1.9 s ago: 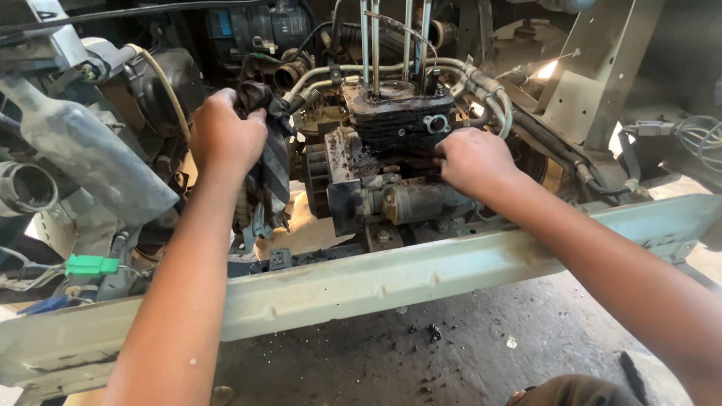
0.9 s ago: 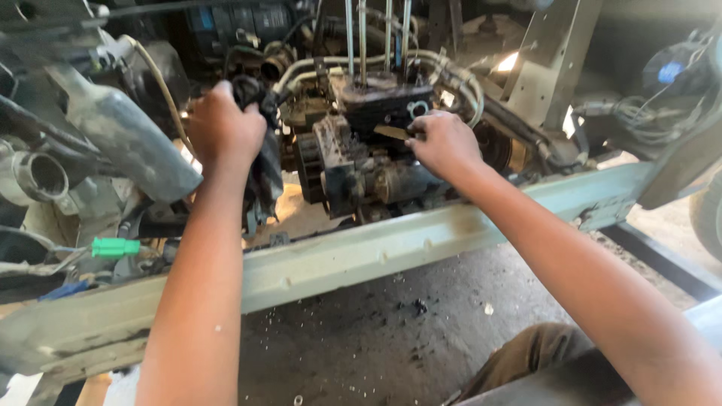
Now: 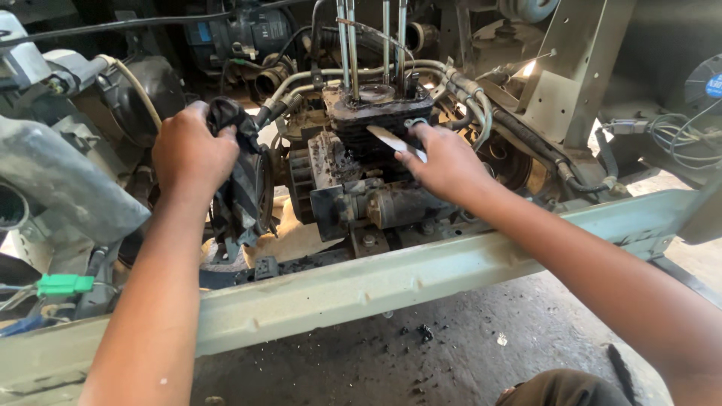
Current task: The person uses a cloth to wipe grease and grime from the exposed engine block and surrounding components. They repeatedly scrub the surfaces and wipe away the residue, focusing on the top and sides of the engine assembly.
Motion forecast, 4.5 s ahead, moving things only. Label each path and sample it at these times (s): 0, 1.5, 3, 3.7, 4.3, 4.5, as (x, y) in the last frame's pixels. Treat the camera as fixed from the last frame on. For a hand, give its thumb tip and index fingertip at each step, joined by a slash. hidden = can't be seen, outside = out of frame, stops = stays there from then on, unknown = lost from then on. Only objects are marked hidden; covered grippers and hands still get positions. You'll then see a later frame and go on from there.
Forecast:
dark striped cloth rag: (239, 169) (264, 180) (277, 186) (271, 185) (272, 193) (277, 186)
flat metal scraper blade: (390, 140) (395, 138) (395, 131) (375, 151) (411, 131) (436, 123)
left hand: (232, 131)/(217, 123) (267, 145)/(252, 127) (278, 151)/(266, 121) (273, 151)/(259, 132) (274, 152)/(263, 128) (275, 150)/(264, 128)
right hand: (398, 155)/(412, 144) (403, 152)/(413, 144) (426, 135)/(428, 137) (397, 155)/(406, 148) (429, 145)/(440, 148) (455, 145)/(467, 150)

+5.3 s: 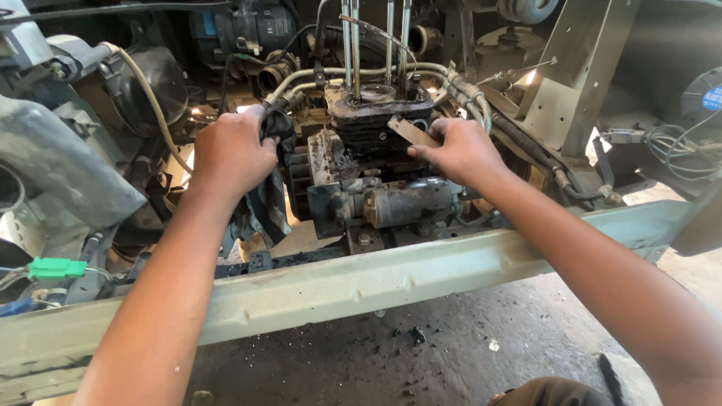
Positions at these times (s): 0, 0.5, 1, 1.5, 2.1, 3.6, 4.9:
flat metal scraper blade: (413, 133) (418, 130) (422, 127) (420, 129) (389, 144) (420, 131) (412, 138)
right hand: (410, 153)/(433, 134) (415, 143)/(433, 128) (413, 139)/(436, 128) (416, 141)/(439, 160) (401, 151)/(422, 149) (416, 142)/(441, 150) (406, 144)/(439, 170)

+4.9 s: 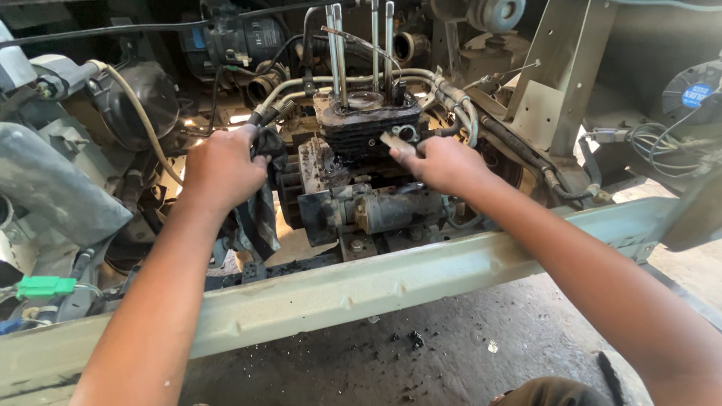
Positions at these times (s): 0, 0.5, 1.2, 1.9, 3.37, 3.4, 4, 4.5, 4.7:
dark striped cloth rag: (261, 193) (262, 193) (261, 194) (259, 199) (257, 207) (256, 207) (256, 204) (260, 208) (256, 202)
flat metal scraper blade: (398, 144) (438, 125) (423, 122) (417, 122) (374, 135) (373, 134) (345, 137) (373, 145) (333, 159)
left hand: (263, 159)/(253, 129) (263, 158)/(255, 140) (264, 160)/(253, 141) (264, 162)/(252, 140) (265, 168)/(257, 143) (265, 168)/(257, 140) (263, 169)/(254, 150) stops
right hand: (392, 151)/(427, 175) (443, 136)/(457, 120) (437, 129)/(436, 129) (423, 129)/(440, 124) (382, 142)/(391, 139) (380, 143)/(390, 140) (361, 146)/(370, 142) (374, 146)/(386, 146) (349, 164)/(354, 155)

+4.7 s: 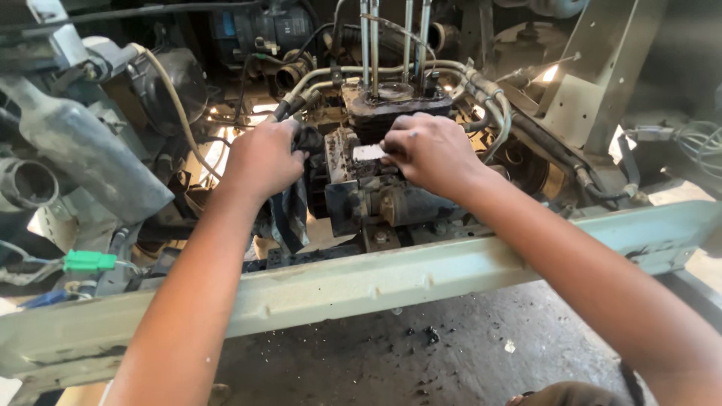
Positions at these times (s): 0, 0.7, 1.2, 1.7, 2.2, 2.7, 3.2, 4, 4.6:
flat metal scraper blade: (370, 152) (405, 144) (395, 150) (344, 164) (392, 159) (386, 153) (387, 152) stops
left hand: (299, 158)/(291, 136) (303, 156)/(295, 133) (300, 159)/(292, 137) (294, 158)/(285, 133) (288, 157)/(281, 139) (290, 158)/(281, 137) (293, 160)/(279, 144) (292, 157)/(283, 140) (294, 163)/(283, 148)
right hand: (386, 157)/(391, 149) (416, 153)/(425, 141) (409, 161)/(418, 152) (359, 168)/(368, 162) (404, 168)/(412, 153) (396, 160)/(406, 147) (404, 166)/(404, 155) (415, 157)/(412, 155) (414, 152)/(410, 148)

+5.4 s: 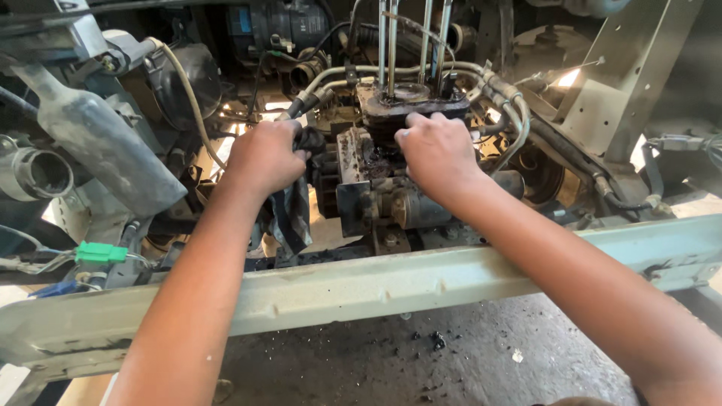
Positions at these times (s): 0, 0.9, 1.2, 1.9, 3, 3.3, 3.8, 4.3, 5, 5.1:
flat metal scraper blade: hidden (378, 148) (382, 147) (419, 146) (423, 138) (434, 146) (430, 140) (482, 99) hidden hidden
right hand: (418, 152)/(413, 148) (400, 154)/(393, 140) (406, 151)/(386, 130) (430, 156)/(436, 142) (435, 150)/(440, 137) (448, 154)/(452, 145) (448, 151)/(446, 135) (494, 110)/(505, 82) (479, 125)/(461, 115) (476, 125)/(460, 114)

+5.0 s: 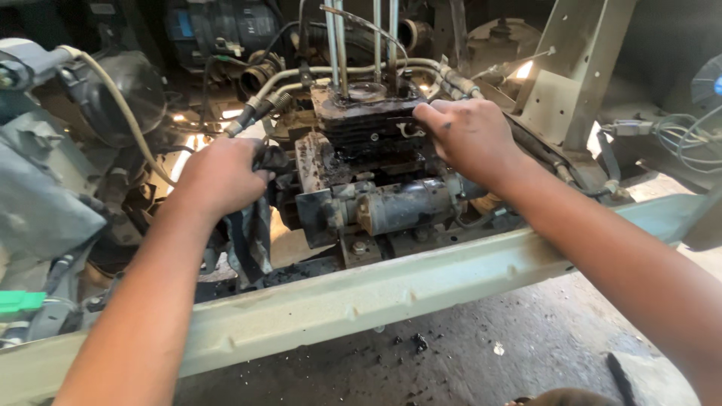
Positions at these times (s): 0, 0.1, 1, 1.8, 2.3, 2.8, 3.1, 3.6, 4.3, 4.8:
flat metal scraper blade: hidden hidden (499, 132) (498, 142) (496, 148) hidden hidden hidden hidden hidden
right hand: (443, 126)/(424, 117) (439, 126)/(422, 116) (432, 130)/(427, 120) (435, 129)/(434, 127) (425, 146)/(425, 142) (438, 121)/(433, 118) (432, 134)/(431, 132) (427, 130)/(427, 128) (426, 132)/(425, 131) (434, 132)/(429, 128)

